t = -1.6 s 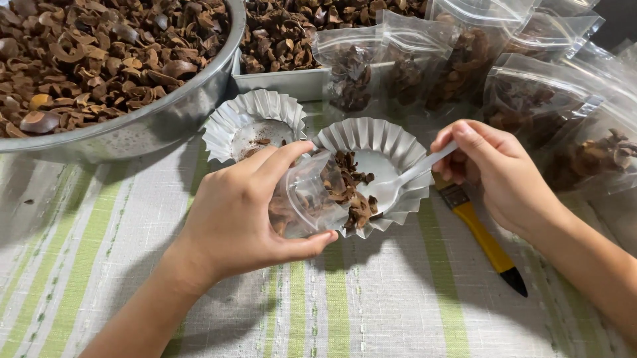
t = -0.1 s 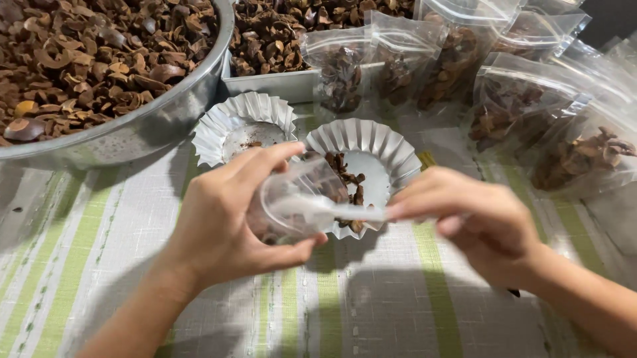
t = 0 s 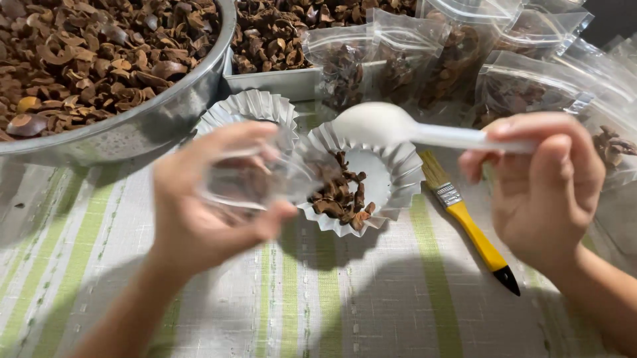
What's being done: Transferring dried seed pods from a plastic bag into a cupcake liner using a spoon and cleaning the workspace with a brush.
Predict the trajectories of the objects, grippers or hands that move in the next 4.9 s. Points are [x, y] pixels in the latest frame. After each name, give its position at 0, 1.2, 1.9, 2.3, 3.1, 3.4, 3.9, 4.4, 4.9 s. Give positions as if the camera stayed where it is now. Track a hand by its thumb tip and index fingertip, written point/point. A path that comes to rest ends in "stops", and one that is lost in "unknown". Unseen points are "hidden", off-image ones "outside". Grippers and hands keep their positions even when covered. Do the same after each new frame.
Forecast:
clear zip bag of dried seed pods: [261, 181] [212, 187] [245, 172] [196, 181] [255, 179] [282, 189] [277, 174] [268, 180] [274, 179]
white plastic spoon: [428, 134] [379, 213] [382, 226] [462, 133] [385, 139] [386, 149] [384, 152] [378, 155] [386, 158]
left hand: [285, 205]/[268, 136] [47, 200]/[196, 104] [208, 192]/[207, 63] [228, 209]/[218, 104] [264, 242]/[249, 129] [281, 247]/[271, 144] [282, 218]/[261, 136] [286, 236]/[258, 142] [286, 236]/[256, 141]
right hand: [541, 150]/[488, 143] [305, 314]/[362, 235] [315, 329]/[372, 247] [515, 96]/[484, 95] [443, 125]/[417, 126] [435, 131]/[410, 137] [441, 129]/[414, 135] [451, 134]/[420, 136] [440, 132]/[419, 143]

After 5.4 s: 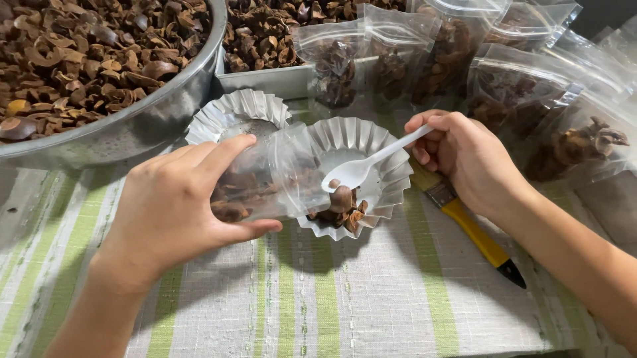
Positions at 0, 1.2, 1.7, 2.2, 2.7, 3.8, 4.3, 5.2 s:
clear zip bag of dried seed pods: [269, 179] [270, 177] [271, 178] [272, 176] [271, 176] [272, 175] [274, 176] [261, 162]
white plastic spoon: [376, 158] [377, 165] [388, 146] [396, 151] [372, 162] [380, 152] [364, 163] [357, 152]
left hand: [281, 233]/[250, 141] [279, 224]/[251, 142] [280, 226]/[252, 144] [281, 225]/[252, 144] [280, 224]/[252, 144] [281, 225]/[253, 143] [283, 225]/[254, 142] [277, 205]/[241, 134]
right hand: [432, 122]/[412, 133] [426, 129]/[405, 143] [453, 111]/[428, 124] [451, 118]/[432, 128] [421, 132]/[400, 143] [431, 130]/[407, 143] [424, 131]/[402, 143] [408, 157]/[376, 152]

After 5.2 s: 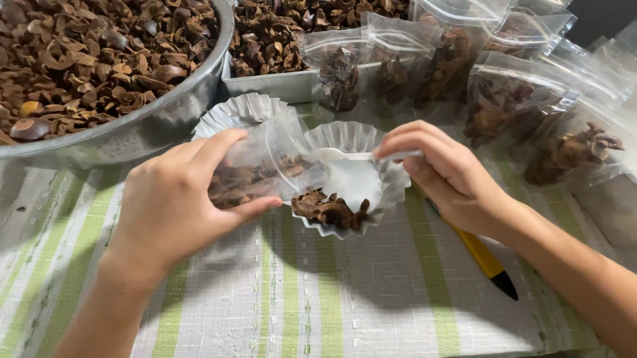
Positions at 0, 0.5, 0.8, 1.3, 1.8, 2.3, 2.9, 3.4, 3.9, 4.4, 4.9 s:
clear zip bag of dried seed pods: [264, 165] [267, 164] [268, 165] [277, 169] stops
white plastic spoon: [358, 156] [356, 196] [372, 200] [433, 149] [383, 176] [382, 180] [394, 167] [372, 132] [385, 142] [379, 136] [383, 127]
left hand: [279, 208]/[245, 138] [278, 208]/[243, 136] [281, 211]/[246, 137] [288, 216]/[254, 144] stops
right hand: [407, 161]/[376, 156] [433, 212]/[423, 221] [449, 212]/[439, 218] [506, 115]/[490, 121] [430, 130]/[404, 133] [426, 138]/[397, 144] [439, 124]/[424, 133] [450, 127]/[440, 125] [429, 119]/[427, 114] [442, 109]/[436, 109] [472, 125]/[479, 116]

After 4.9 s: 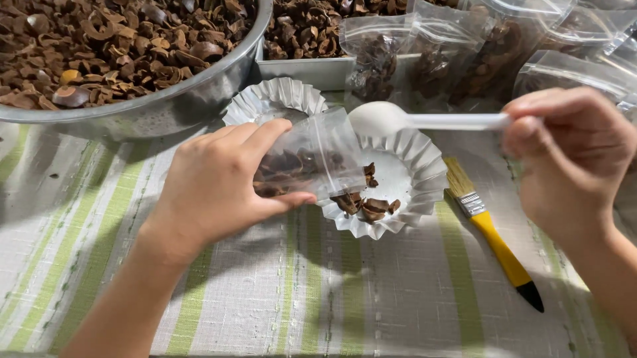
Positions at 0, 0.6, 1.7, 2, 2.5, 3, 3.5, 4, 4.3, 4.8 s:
white plastic spoon: [423, 121] [395, 149] [403, 137] [441, 118] [407, 160] [422, 143] [429, 132] [424, 143] [398, 174] [429, 160]
left hand: [317, 207]/[289, 129] [315, 207]/[287, 128] [317, 214]/[281, 120] [316, 198]/[275, 118] [313, 202]/[276, 118] [309, 211]/[278, 124] stops
right hand: [522, 125]/[529, 117] [447, 134]/[449, 130] [478, 128]/[471, 121] [516, 110]/[521, 93] [450, 132]/[438, 116] [491, 109]/[482, 98] [507, 101]/[500, 93] [478, 114]/[472, 96] [446, 136]/[433, 125] [478, 117]/[460, 104]

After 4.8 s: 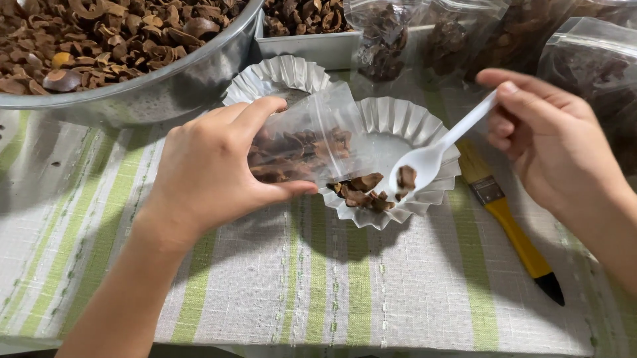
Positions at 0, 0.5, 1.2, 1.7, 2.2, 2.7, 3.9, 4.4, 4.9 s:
clear zip bag of dried seed pods: [310, 139] [311, 142] [308, 142] [307, 140] [308, 140] [307, 139] [291, 124] [223, 93] [284, 131]
white plastic spoon: [444, 143] [452, 104] [401, 161] [439, 105] [425, 125] [396, 156] [472, 77] [433, 141] [422, 177]
left hand: [317, 197]/[280, 106] [316, 198]/[283, 108] [318, 200]/[283, 106] [319, 199]/[283, 113] [319, 199]/[284, 107] [318, 199]/[283, 107] [305, 171]/[274, 97] [242, 142]/[236, 68] [303, 189]/[285, 110]
right hand: [501, 94]/[481, 79] [562, 86]/[551, 69] [462, 121]/[446, 110] [535, 74]/[527, 61] [491, 99]/[488, 82] [458, 127]/[444, 114] [596, 78]/[599, 62] [511, 86]/[495, 85] [464, 123]/[462, 128]

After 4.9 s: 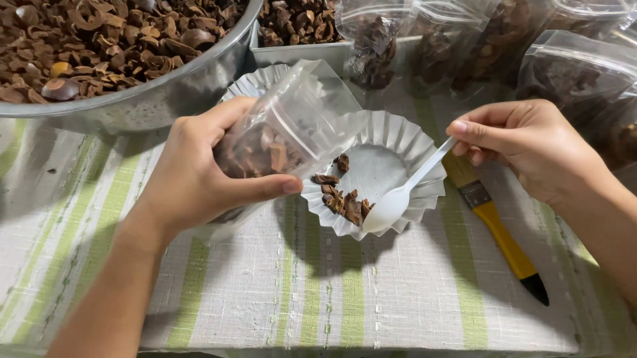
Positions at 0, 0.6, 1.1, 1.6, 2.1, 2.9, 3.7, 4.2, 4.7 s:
clear zip bag of dried seed pods: [279, 137] [278, 134] [283, 140] [285, 140] stops
white plastic spoon: [413, 181] [412, 155] [377, 159] [398, 141] [425, 82] [463, 129] [399, 131] [438, 88] [430, 120]
left hand: [297, 193]/[280, 116] [295, 176]/[272, 115] [304, 181]/[282, 124] stops
right hand: [452, 128]/[450, 134] [454, 123]/[448, 123] [437, 136]/[435, 132] [462, 114]/[456, 106] [518, 94]/[539, 94] [526, 71]/[522, 79] [466, 108]/[453, 106] [550, 71]/[546, 65] [517, 77]/[504, 76]

